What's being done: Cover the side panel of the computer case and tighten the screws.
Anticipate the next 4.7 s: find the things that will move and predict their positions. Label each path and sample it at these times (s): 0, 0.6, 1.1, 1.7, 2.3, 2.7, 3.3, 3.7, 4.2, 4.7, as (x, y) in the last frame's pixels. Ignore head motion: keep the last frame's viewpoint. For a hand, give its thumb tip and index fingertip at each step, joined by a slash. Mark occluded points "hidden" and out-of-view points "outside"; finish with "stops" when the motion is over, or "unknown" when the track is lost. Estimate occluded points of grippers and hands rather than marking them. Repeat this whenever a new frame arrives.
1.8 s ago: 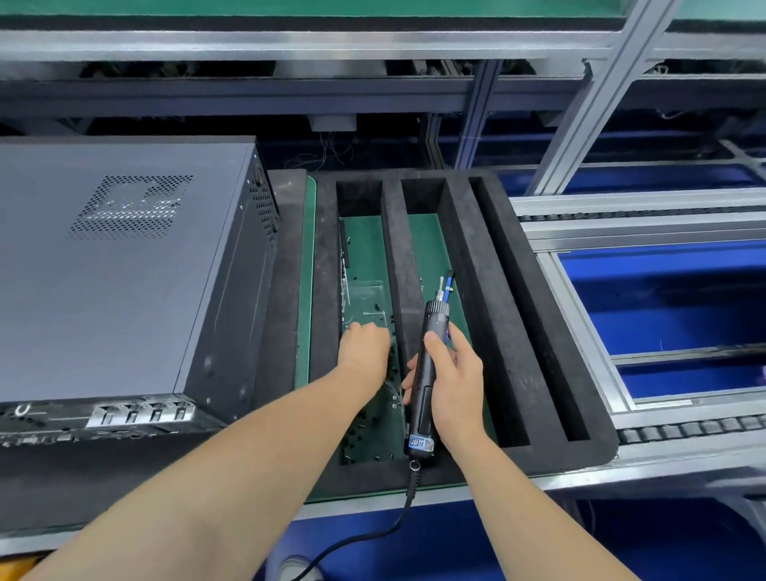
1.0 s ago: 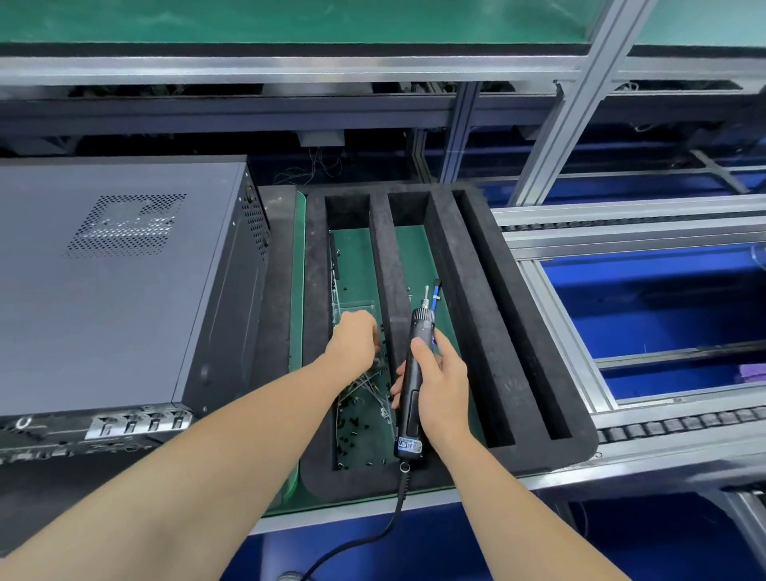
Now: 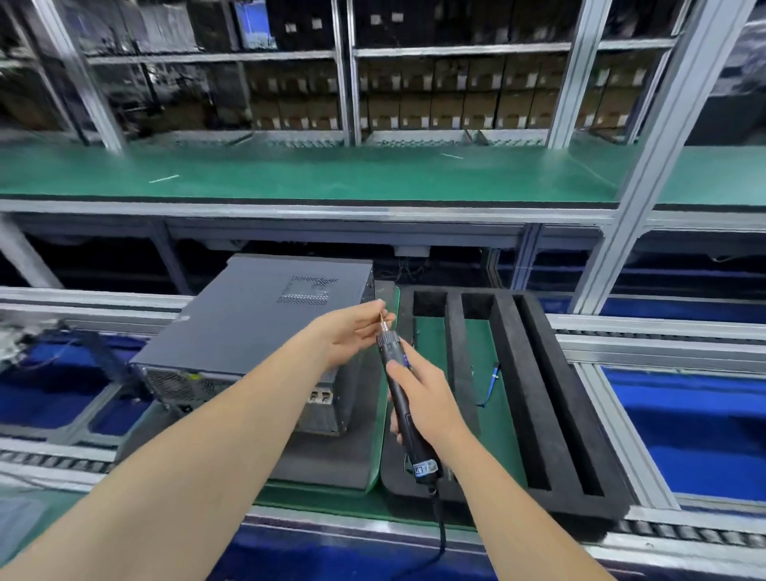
black electric screwdriver: (407, 401) (275, 483) (256, 526) (280, 503) (274, 501) (278, 518) (455, 430) (448, 410) (446, 392) (447, 390)
small screw: (382, 315) (280, 376) (299, 408) (295, 398) (279, 395) hidden hidden hidden hidden hidden
left hand: (384, 306)/(387, 312) (287, 371)/(290, 378) (305, 410)/(309, 413) (311, 400)/(311, 400) (306, 409)/(320, 407) (318, 419)/(323, 422) (412, 408)/(425, 402) (416, 417)/(422, 419) (413, 394)/(424, 388) (412, 392)/(426, 384)
right hand: (391, 363)/(387, 333) (264, 429)/(258, 430) (224, 521)/(260, 452) (250, 505)/(281, 425) (240, 490)/(274, 427) (256, 497)/(290, 437) (444, 406)/(475, 385) (435, 396)/(459, 365) (434, 383)/(449, 348) (431, 379)/(444, 350)

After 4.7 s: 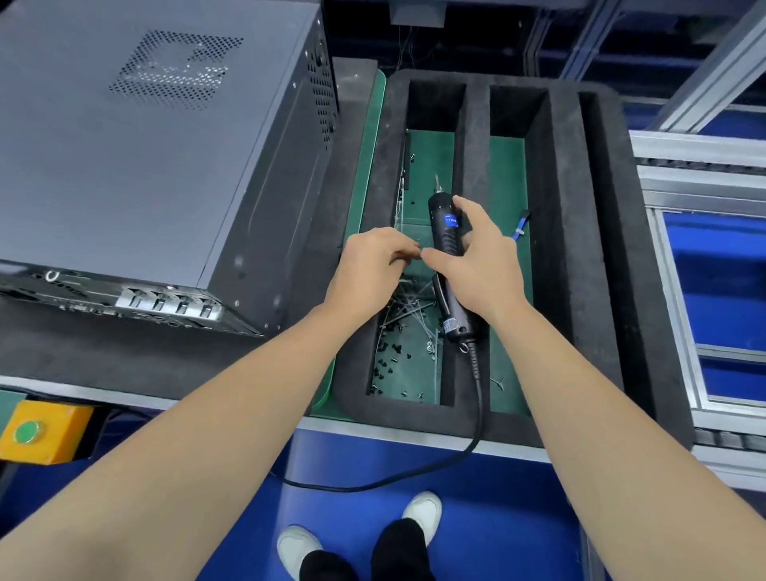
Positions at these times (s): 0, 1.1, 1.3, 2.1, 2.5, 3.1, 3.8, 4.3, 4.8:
black electric screwdriver: (450, 264) (453, 263) (464, 273) (325, 294) outside outside outside outside outside
small screw: hidden hidden hidden (251, 48) outside outside outside outside outside
left hand: (395, 262)/(418, 252) (403, 367)/(406, 353) (419, 349)/(420, 338) (236, 39)/(277, 67) outside outside outside outside outside
right hand: (425, 247)/(454, 196) (429, 253)/(456, 201) (439, 255)/(471, 208) (275, 261)/(303, 130) outside outside outside outside outside

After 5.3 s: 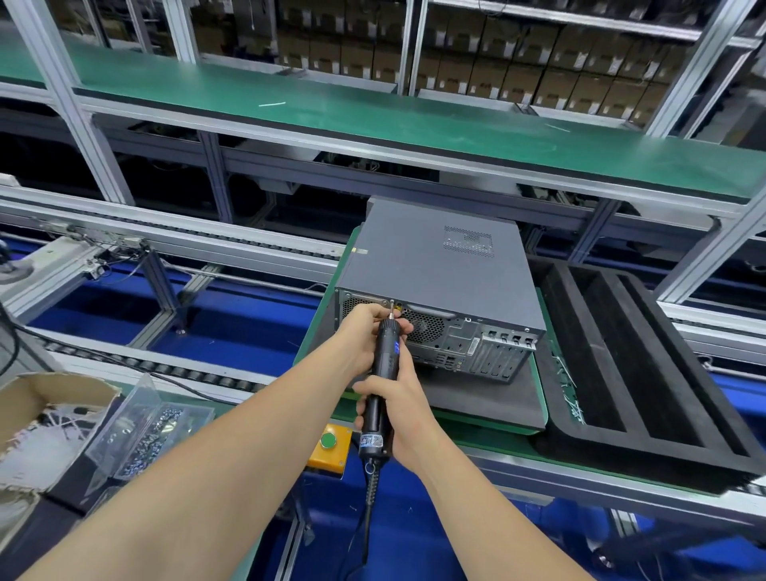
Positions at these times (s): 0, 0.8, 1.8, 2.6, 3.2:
black electric screwdriver: (381, 388) (221, 502) (217, 489) (228, 479) (232, 461)
left hand: (392, 318)/(401, 317) (231, 457)/(237, 449) (216, 483)/(213, 451) (248, 453)/(253, 445) (318, 443)/(321, 445)
right hand: (351, 393)/(377, 333) (226, 472)/(230, 460) (232, 496)/(231, 474) (256, 469)/(246, 462) (330, 440)/(334, 445)

